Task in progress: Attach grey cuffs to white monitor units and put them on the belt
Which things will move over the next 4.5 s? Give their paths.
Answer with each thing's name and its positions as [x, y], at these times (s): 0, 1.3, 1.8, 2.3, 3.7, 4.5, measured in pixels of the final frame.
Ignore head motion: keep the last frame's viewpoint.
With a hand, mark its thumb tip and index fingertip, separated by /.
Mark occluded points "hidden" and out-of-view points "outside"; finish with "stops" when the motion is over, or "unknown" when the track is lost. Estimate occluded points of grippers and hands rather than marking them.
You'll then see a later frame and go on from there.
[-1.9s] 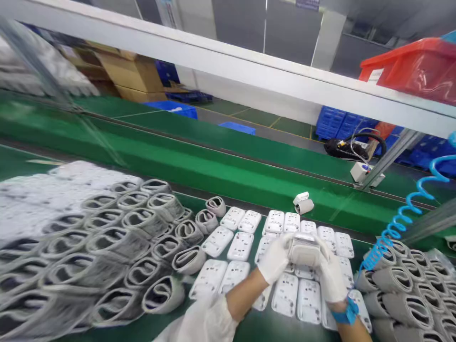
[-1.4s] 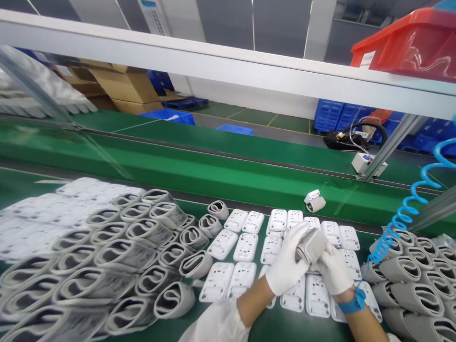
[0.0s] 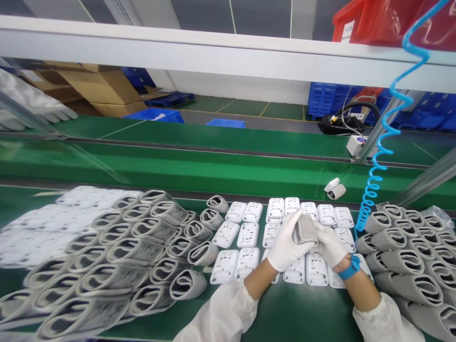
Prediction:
white monitor unit with grey cuff: [305, 230] [292, 190] [307, 192] stops
rolled grey cuff: [203, 254] [203, 254] [247, 234] [288, 215] [308, 230] [322, 256]
white monitor unit: [276, 208] hidden hidden hidden [272, 214] [306, 236]
left hand: [312, 242]/[303, 210] [284, 211]/[283, 200] [279, 207]/[274, 197] unknown
right hand: [309, 232]/[301, 222] [291, 180]/[292, 173] unknown

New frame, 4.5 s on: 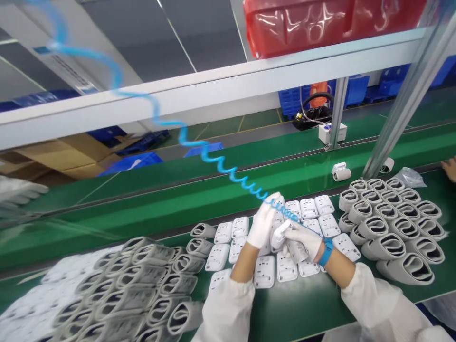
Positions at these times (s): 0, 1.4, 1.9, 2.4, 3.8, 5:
rolled grey cuff: [297, 249] [294, 249] [306, 238] [302, 232] hidden [294, 233]
white monitor unit: [281, 235] [279, 230] [278, 232] [277, 234] [279, 237] [267, 235]
left hand: [273, 206]/[279, 196] [283, 233]/[284, 214] unknown
right hand: [328, 197]/[321, 203] [281, 231]/[276, 237] [289, 217]/[278, 227] [292, 225]/[290, 203] unknown

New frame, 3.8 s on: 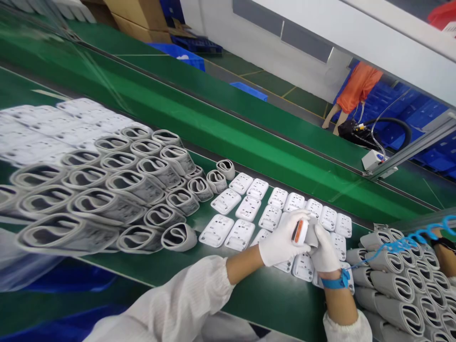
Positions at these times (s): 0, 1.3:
white monitor unit: [300, 231] [293, 222]
left hand: [307, 248]/[310, 220] [300, 224]/[307, 208]

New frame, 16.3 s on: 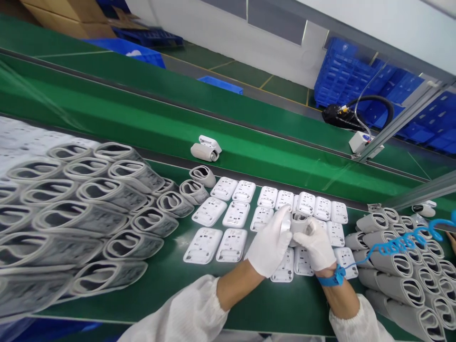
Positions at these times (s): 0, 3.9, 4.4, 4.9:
white monitor unit: [286, 224] hidden hidden [300, 219]

